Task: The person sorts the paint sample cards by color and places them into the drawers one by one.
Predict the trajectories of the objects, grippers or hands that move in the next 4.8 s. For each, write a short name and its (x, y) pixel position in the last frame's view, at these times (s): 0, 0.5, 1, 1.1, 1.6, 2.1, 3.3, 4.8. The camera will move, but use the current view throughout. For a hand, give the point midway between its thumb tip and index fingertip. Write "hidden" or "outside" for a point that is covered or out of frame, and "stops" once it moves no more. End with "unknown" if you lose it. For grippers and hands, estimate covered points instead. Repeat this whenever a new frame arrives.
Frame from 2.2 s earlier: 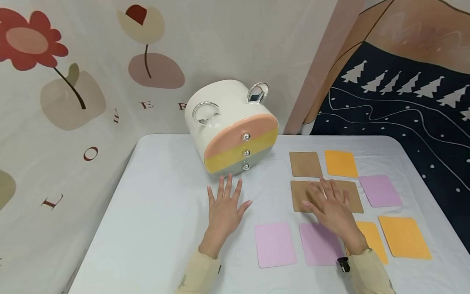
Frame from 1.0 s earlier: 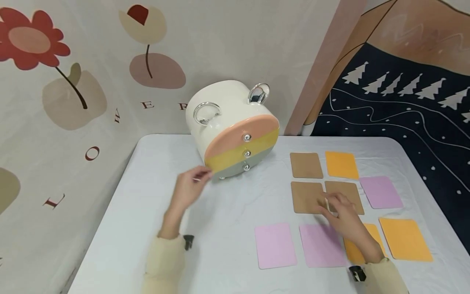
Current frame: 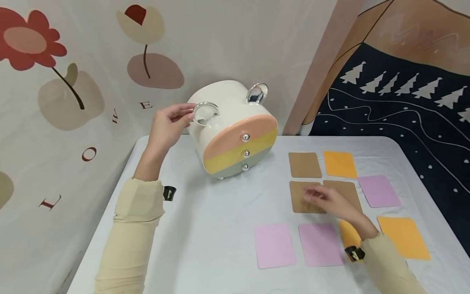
peach drawer: (241, 136) (241, 136) (241, 136) (240, 136) (244, 142) (251, 153) (254, 156) (254, 156)
right hand: (299, 193) (262, 151) (243, 139) (243, 139) (249, 146) (264, 168) (311, 169) (387, 185)

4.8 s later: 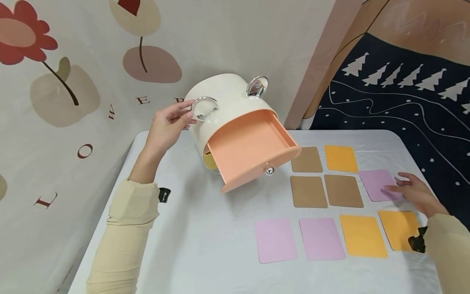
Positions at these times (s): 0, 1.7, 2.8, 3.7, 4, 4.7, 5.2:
pink card: (380, 185) (376, 150) (291, 125) (260, 143) stops
right hand: (389, 179) (387, 146) (300, 116) (297, 137) (311, 163) (324, 213) (325, 226)

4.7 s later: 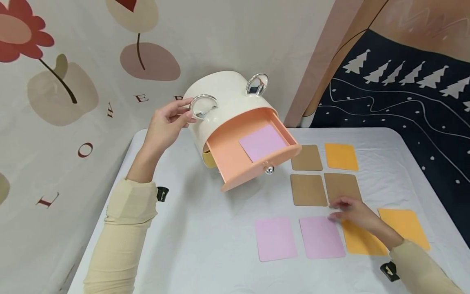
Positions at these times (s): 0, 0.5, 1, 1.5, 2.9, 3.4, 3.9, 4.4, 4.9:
pink card: (322, 238) (322, 238) (321, 234) (330, 205) (304, 120) (278, 131) (271, 138) (262, 143) (262, 143)
right hand: (324, 212) (325, 224) (327, 217) (339, 186) (309, 96) (283, 106) (278, 118) (290, 133) (305, 167)

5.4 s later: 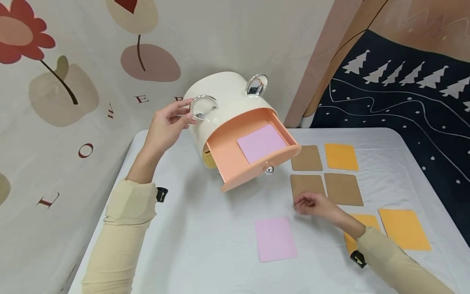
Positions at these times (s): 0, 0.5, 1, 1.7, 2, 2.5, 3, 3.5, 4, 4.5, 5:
pink card: (276, 238) (276, 238) (276, 239) (291, 228) (311, 202) (333, 163) (327, 134) (310, 117) (293, 120) (270, 135) (262, 144)
right hand: (290, 209) (280, 225) (284, 223) (297, 207) (317, 181) (340, 144) (335, 112) (315, 92) (299, 97) (274, 111) (278, 120)

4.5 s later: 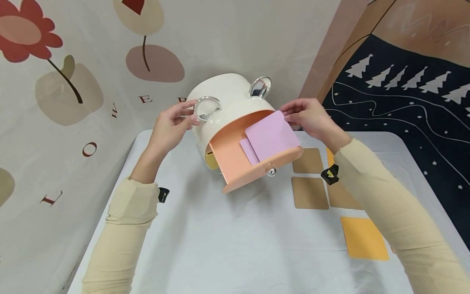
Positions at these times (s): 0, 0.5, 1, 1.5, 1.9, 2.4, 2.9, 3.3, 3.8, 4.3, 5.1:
peach drawer: (257, 154) (257, 154) (257, 154) (257, 154) (257, 153) (253, 146) (243, 130) stops
yellow drawer: (211, 162) (211, 162) (211, 162) (211, 162) (211, 162) (211, 162) (211, 162) (211, 162) (244, 149) (250, 155) (259, 165)
pink card: (272, 136) (264, 146) (264, 146) (264, 146) (264, 146) (264, 146) hidden hidden hidden hidden hidden
right hand: (277, 113) (281, 122) (304, 143) (288, 176) (275, 174) (264, 155) (249, 134) (249, 144) (243, 151) (252, 161) (273, 187)

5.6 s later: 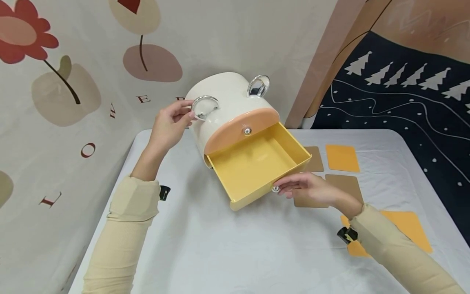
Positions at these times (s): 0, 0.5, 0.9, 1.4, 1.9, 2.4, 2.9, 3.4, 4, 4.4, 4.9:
brown card: (346, 186) (346, 186) (346, 186) (346, 186) (346, 186) (346, 190) (354, 189) (355, 152) (304, 136) (281, 150) (269, 168)
right hand: (273, 191) (278, 194) (312, 173) (353, 172) (347, 184) (350, 183) (364, 177) (366, 136) (312, 114) (285, 127) (296, 130)

